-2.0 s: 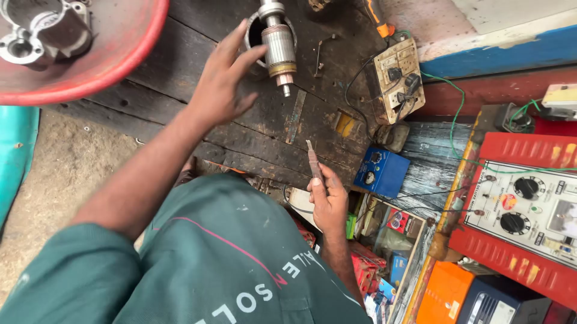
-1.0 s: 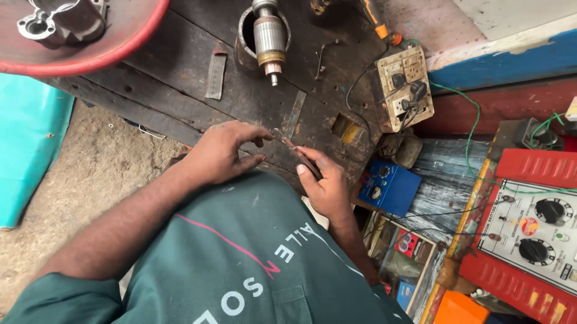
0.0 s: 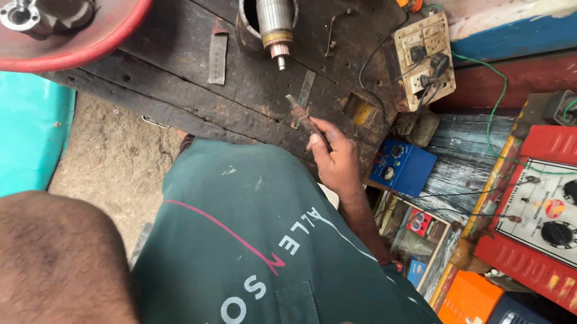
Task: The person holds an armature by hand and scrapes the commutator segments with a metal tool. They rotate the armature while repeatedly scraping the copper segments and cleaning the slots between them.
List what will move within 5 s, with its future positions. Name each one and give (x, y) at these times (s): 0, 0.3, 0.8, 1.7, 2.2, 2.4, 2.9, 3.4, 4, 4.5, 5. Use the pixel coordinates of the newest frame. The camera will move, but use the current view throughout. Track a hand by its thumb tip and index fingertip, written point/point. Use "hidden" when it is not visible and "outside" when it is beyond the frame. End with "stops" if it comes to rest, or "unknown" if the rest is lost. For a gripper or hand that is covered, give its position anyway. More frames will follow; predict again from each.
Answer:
steel armature with copper commutator: (276, 23) (276, 23) (269, 44) (273, 45) (276, 44) stops
flat metal scraping tool: (306, 121) (304, 114) (302, 102) (290, 85) (285, 77) (285, 81) (284, 78) (285, 78) (282, 73) (280, 73) (282, 78)
left hand: outside/(316, 321) (307, 172)/(342, 149) (296, 19)/outside (289, 15)/outside (292, 14)/(290, 2) (290, 14)/outside (291, 10)/(285, 2) (289, 0)/outside outside outside (292, 2)/outside
right hand: (311, 136)/(309, 120) (317, 135)/(318, 115) (305, 122)/(309, 94) (294, 106)/(296, 77) (290, 101)/(294, 68) (289, 100)/(289, 66) (287, 99)/(289, 66) (289, 99)/(289, 66) (288, 100)/(286, 63) (285, 101)/(284, 63) (285, 103)/(285, 65)

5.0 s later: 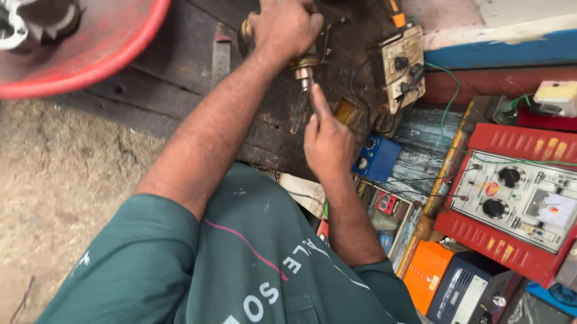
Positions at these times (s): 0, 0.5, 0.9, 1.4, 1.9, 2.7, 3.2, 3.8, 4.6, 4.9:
left hand: (318, 23)/(312, 17) (316, 21)/(310, 16) (317, 20)/(311, 12) (317, 18)/(312, 9) (318, 18)/(312, 9) (320, 20)/(314, 12) (318, 19)/(312, 11) (319, 18)/(312, 11) (321, 10)/(314, 4) (320, 13)/(310, 5)

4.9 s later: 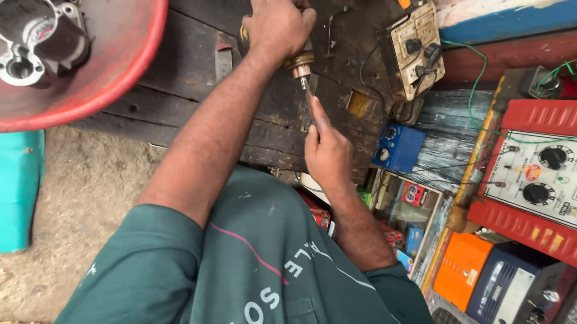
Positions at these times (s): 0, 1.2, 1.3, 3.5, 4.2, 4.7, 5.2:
flat metal scraping tool: (311, 107) (312, 101) (309, 94) stops
right hand: (313, 127)/(319, 93) (312, 119)/(314, 80) (311, 122)/(314, 83) (309, 121)/(315, 83) (309, 119)/(316, 80) stops

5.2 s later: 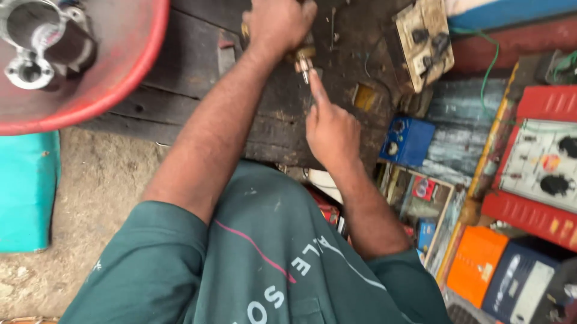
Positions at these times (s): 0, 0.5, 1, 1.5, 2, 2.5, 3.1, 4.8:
flat metal scraping tool: (313, 92) (312, 90) (313, 91) (326, 126) (315, 101) (313, 101) (311, 99) (312, 96)
right hand: (311, 115)/(314, 75) (310, 114)/(317, 75) (313, 117)/(317, 79) (323, 139)/(326, 110) (318, 121)/(322, 90) (315, 121)/(317, 87) stops

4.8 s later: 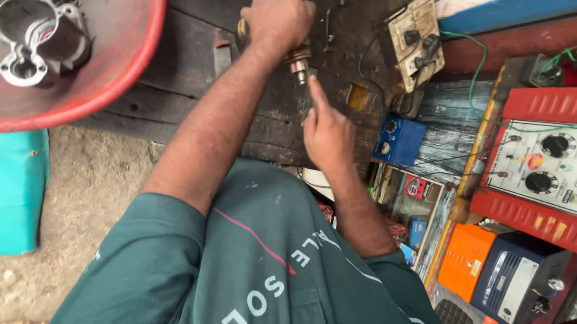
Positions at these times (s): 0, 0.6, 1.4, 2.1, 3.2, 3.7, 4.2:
flat metal scraping tool: (310, 94) (310, 108) (314, 99) (313, 99) (299, 110) (315, 99) (312, 96)
left hand: (309, 12)/(297, 9) (307, 14)/(297, 7) (306, 12)/(289, 3) (307, 12)/outside (308, 17)/(294, 12) (306, 12)/(288, 2) (304, 11)/(289, 6)
right hand: (312, 119)/(314, 82) (311, 122)/(316, 85) (315, 119)/(323, 84) (313, 120)/(319, 86) (303, 123)/(302, 90) (315, 117)/(322, 84) (314, 115)/(317, 83)

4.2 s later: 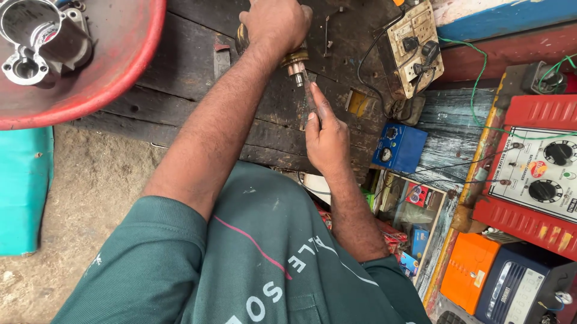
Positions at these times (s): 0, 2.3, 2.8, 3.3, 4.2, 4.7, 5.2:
flat metal scraping tool: (310, 96) (308, 90) (310, 94) (312, 98) (310, 94) (307, 97) (308, 109)
left hand: (303, 11)/(288, 6) (308, 2)/(295, 1) (305, 3)/(295, 7) (307, 4)/(295, 8) (308, 14)/(296, 15) (308, 9)/(298, 13) (310, 5)/(295, 8)

